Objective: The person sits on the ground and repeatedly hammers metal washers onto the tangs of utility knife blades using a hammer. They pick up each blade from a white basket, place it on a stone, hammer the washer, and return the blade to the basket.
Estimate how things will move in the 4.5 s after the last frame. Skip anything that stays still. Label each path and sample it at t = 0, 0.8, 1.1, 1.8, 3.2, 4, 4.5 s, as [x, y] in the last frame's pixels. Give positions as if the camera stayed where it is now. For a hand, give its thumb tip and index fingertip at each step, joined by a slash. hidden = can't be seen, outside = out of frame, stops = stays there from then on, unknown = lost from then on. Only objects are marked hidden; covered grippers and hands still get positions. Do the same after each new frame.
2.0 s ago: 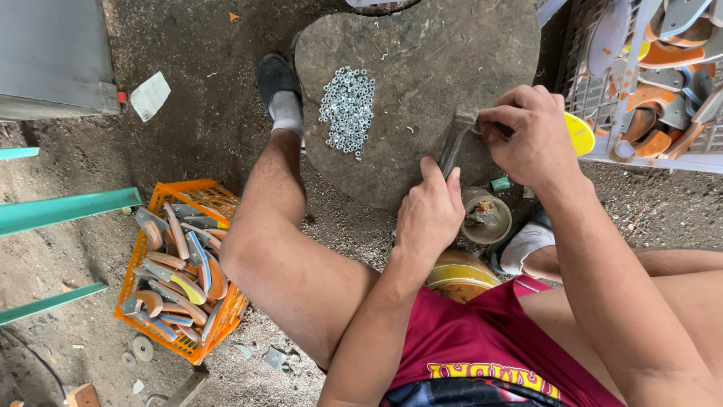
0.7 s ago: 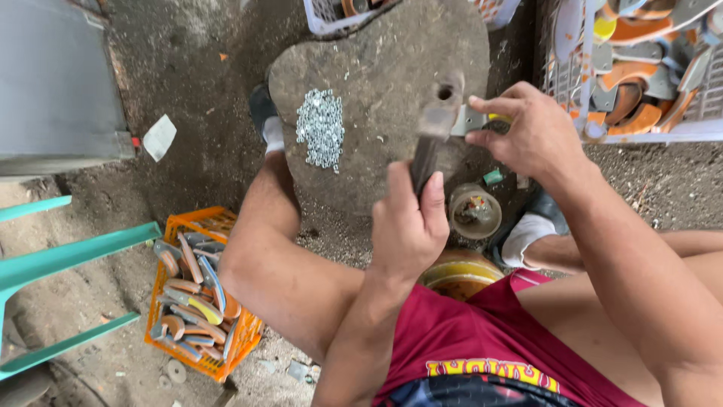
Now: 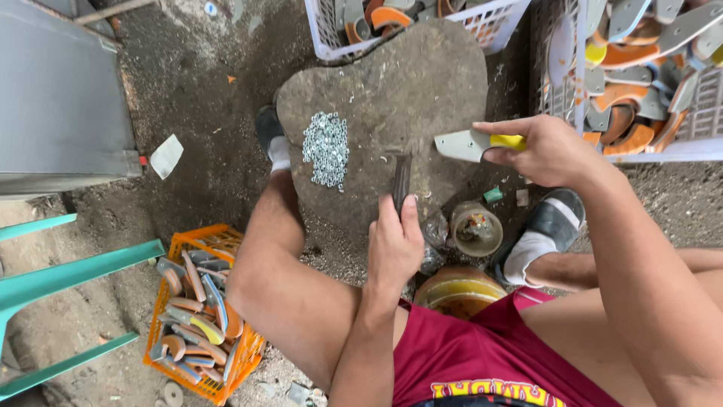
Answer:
hammer with dark handle: [402, 181] [406, 167] [408, 166] [402, 171] [437, 154] [422, 169] [420, 167]
orange-handled metal blade: hidden hidden hidden [523, 137] [491, 144] [471, 146] [468, 147]
left hand: [412, 195]/[403, 198] [413, 189]/[398, 193] [415, 187]/[400, 191] [409, 195]/[392, 191] [442, 214]/[434, 208] [425, 196]/[406, 192] [426, 197]/[406, 193]
right hand: [483, 154]/[475, 120] [583, 94]/[582, 105] [554, 104]/[557, 108] [497, 119]/[503, 108] [350, 180]/[338, 178] [477, 149]/[473, 139] [475, 148]/[470, 140]

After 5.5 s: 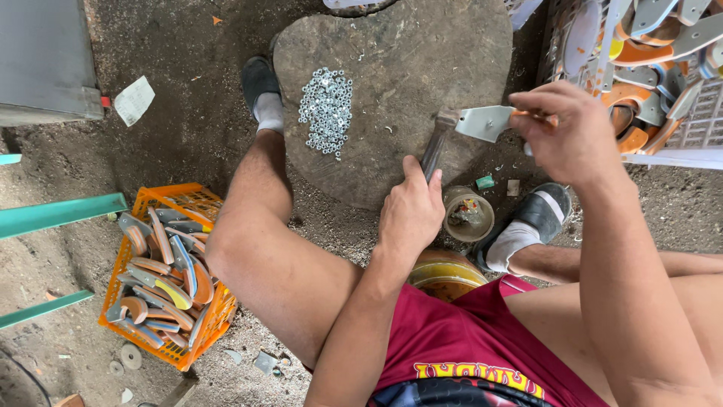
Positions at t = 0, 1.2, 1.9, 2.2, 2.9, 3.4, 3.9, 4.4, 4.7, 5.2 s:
hammer with dark handle: [436, 142] [499, 198] [470, 142] [440, 146] [453, 135] [456, 126] [442, 150] [443, 147] [439, 149] [460, 142]
orange-handled metal blade: [505, 121] [508, 119] [510, 120] [507, 122] [520, 124] [513, 123] [522, 133] [523, 132] [510, 129] [503, 126]
left hand: [438, 173]/[416, 167] [513, 203]/[501, 184] [474, 174]/[453, 169] [444, 170]/[426, 168] [452, 198]/[446, 200] [449, 193]/[442, 195] [443, 176]/[420, 173] [446, 178]/[420, 172] [442, 178]/[419, 173] [454, 192]/[441, 178]
right hand: [511, 123]/[511, 101] [525, 127]/[519, 107] [527, 128]/[519, 106] [527, 122]/[518, 102] [364, 148]/[345, 144] [383, 144]/[372, 135] [481, 132]/[477, 124] [477, 132]/[474, 127] [483, 133]/[482, 115] [487, 150]/[493, 110]

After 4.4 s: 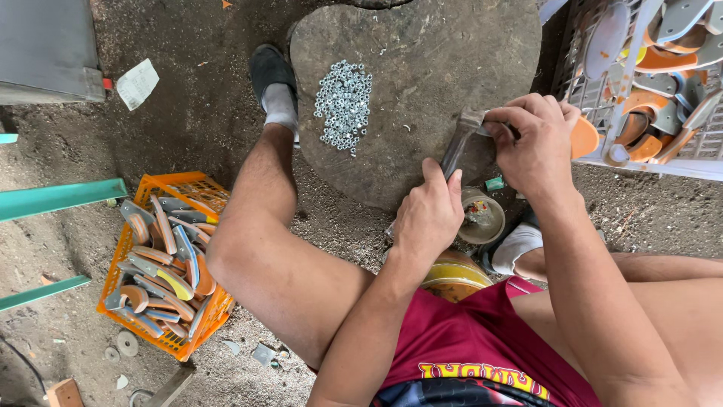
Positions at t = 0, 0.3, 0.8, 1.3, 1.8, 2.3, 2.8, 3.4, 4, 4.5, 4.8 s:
hammer with dark handle: [458, 142] [454, 144] [482, 139] [480, 133] [479, 123] [454, 146] [446, 147] [448, 148] [451, 145] [451, 150] [448, 155]
orange-handled metal blade: [542, 129] [529, 126] [522, 123] [520, 122] [524, 116] [523, 122] hidden hidden hidden hidden hidden
orange-handled metal blade: hidden hidden hidden hidden hidden hidden hidden hidden [648, 81] [632, 105] [621, 129]
left hand: [460, 175]/[433, 167] [456, 174]/[432, 168] [474, 191]/[459, 175] [473, 195]/[453, 181] [469, 188]/[455, 182] [455, 178]/[438, 172] [450, 173]/[436, 177] [456, 170]/[436, 168] [456, 170]/[438, 167] [454, 175]/[434, 168] [451, 177]/[430, 168]
right hand: [493, 128]/[490, 122] [500, 129]/[501, 110] [504, 147]/[512, 106] [508, 145]/[515, 107] [511, 144]/[519, 104] [511, 145]/[519, 103] outside [623, 89]/[617, 84] [670, 82]/[646, 60] [688, 91]/[677, 89] [655, 100]/[686, 86]

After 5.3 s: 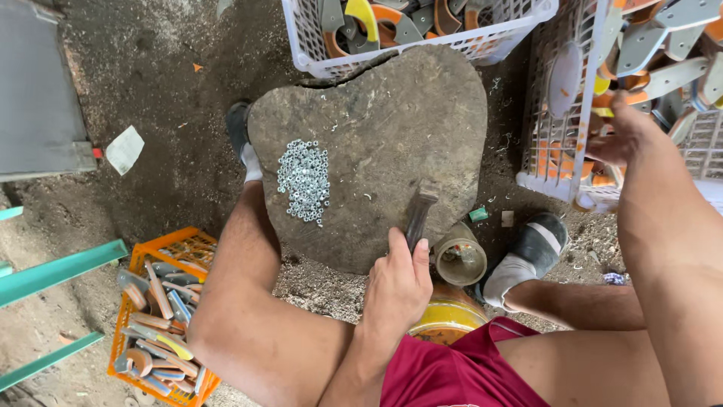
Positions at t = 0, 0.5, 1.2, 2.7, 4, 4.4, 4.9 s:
hammer with dark handle: [419, 217] [402, 243] [433, 230] [437, 231] [438, 228] [436, 240] [473, 255]
orange-handled metal blade: hidden [697, 121] [488, 183] [474, 201] [479, 199] [489, 196] [494, 188]
left hand: [423, 242]/[397, 230] [409, 267]/[389, 266] [435, 258]/[416, 245] [442, 264]/[421, 260] [440, 261]/[418, 254] [445, 265]/[426, 254] [470, 297]/[463, 288]
right hand: [615, 98]/[587, 123] [710, 123]/[687, 107] [503, 189]/[507, 177] [491, 204]/[486, 196] [486, 202]/[478, 192] [505, 199]/[500, 177] [510, 193]/[504, 175]

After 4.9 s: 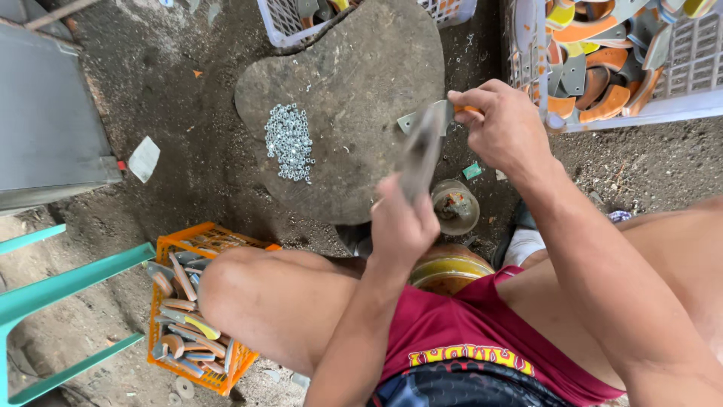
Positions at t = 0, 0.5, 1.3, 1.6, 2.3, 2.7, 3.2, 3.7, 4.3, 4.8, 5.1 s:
hammer with dark handle: [420, 156] [404, 190] [386, 159] [396, 174] [394, 168] [382, 154] [382, 154] [384, 156] [396, 137] [380, 156] [373, 156]
orange-handled metal blade: [447, 114] [438, 117] [440, 120] [472, 120] [470, 119] [460, 122] [463, 122] [443, 122] [448, 120] [441, 122] [471, 32]
left hand: [423, 195]/[416, 189] [424, 188]/[415, 186] [392, 183]/[378, 180] [403, 189]/[388, 185] [402, 189]/[395, 191] [388, 181]/[379, 175] [389, 179]/[380, 175] [390, 182]/[378, 180] [401, 189]/[390, 185] [390, 184]/[380, 182] [385, 186]/[375, 184]
right hand: [462, 116]/[453, 100] [460, 119]/[447, 102] [454, 115]/[443, 99] [367, 150]/[361, 141] [350, 148]/[348, 138] [424, 134]/[421, 127] [420, 132]/[418, 125] [436, 145]/[433, 112] [437, 141]/[434, 110] [443, 144]/[433, 109] [460, 56]/[454, 37]

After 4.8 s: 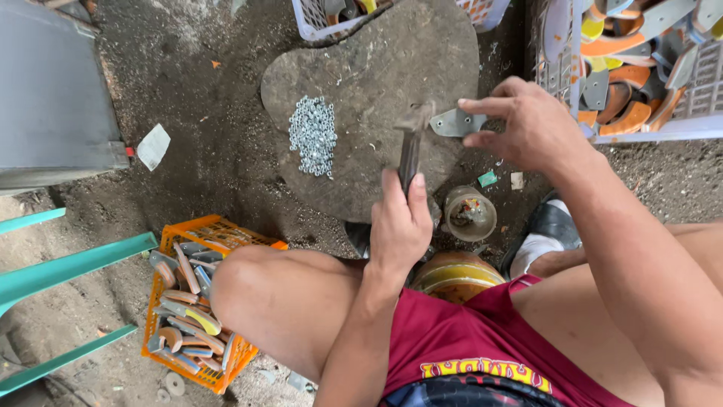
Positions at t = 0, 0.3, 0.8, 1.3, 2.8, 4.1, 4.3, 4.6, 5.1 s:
hammer with dark handle: [410, 151] [403, 151] [400, 145] [398, 148] [420, 141] [441, 137] [428, 154] [427, 152] [426, 149]
orange-handled metal blade: [472, 120] [514, 27] hidden hidden hidden hidden hidden hidden hidden
orange-handled metal blade: hidden hidden hidden hidden [476, 123] [482, 128] [462, 124] stops
left hand: [419, 180]/[408, 177] [413, 182]/[402, 180] [409, 171]/[393, 176] [405, 174]/[386, 178] [424, 170]/[410, 173] [436, 194]/[433, 197] [427, 186]/[410, 184] [428, 182]/[409, 182] [428, 179]/[409, 180]
right hand: [474, 142]/[465, 106] [501, 51]/[495, 32] [614, 35]/[612, 49] [631, 35]/[638, 39] [481, 134]/[487, 111] [336, 157]/[331, 151] [409, 129]/[405, 121] [476, 129]/[468, 121] [479, 135]/[462, 122]

